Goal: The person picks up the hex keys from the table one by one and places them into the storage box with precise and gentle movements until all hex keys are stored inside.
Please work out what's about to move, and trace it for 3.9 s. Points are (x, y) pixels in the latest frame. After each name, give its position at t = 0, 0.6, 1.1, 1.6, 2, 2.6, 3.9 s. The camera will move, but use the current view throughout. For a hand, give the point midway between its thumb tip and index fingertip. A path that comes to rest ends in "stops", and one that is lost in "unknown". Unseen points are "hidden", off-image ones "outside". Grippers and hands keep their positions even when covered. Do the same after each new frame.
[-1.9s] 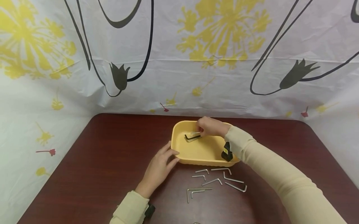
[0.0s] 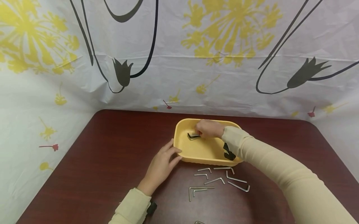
right hand: (206, 133) (207, 133) (207, 130) (211, 130) (213, 134) (220, 136) (230, 151)

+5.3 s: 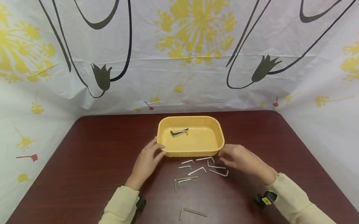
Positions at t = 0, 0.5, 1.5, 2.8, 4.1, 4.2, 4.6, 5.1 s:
medium silver hex key: (219, 174) (219, 174) (214, 171) (215, 169) (216, 141) (214, 138) (211, 133) (205, 126)
right hand: (223, 159) (223, 170) (221, 174) (224, 171) (223, 142) (222, 140) (218, 135) (211, 128)

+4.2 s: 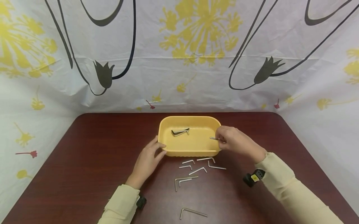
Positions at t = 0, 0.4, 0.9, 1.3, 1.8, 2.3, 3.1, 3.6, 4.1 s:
medium silver hex key: (216, 139) (213, 133) (206, 127) (200, 121) (194, 118) (189, 116) (183, 120) (181, 123) (180, 128)
right hand: (224, 141) (220, 135) (213, 129) (206, 124) (200, 119) (194, 118) (188, 121) (187, 124) (187, 126)

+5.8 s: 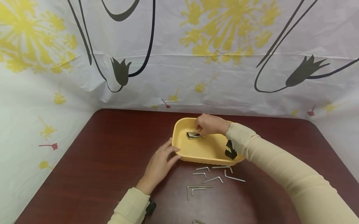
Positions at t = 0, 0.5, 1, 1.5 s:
right hand: (205, 129) (208, 132) (215, 132) (220, 134)

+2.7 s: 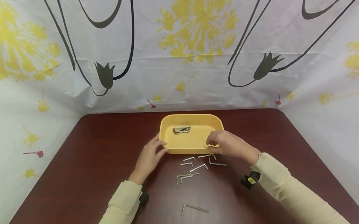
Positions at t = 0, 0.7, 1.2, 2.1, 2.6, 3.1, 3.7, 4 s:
large steel hex key: (194, 207) (194, 207) (194, 207) (192, 205) (191, 206) (192, 198) (196, 184) (198, 172)
right hand: (212, 148) (205, 173) (202, 193) (201, 210) (201, 204) (203, 196) (207, 183) (209, 171)

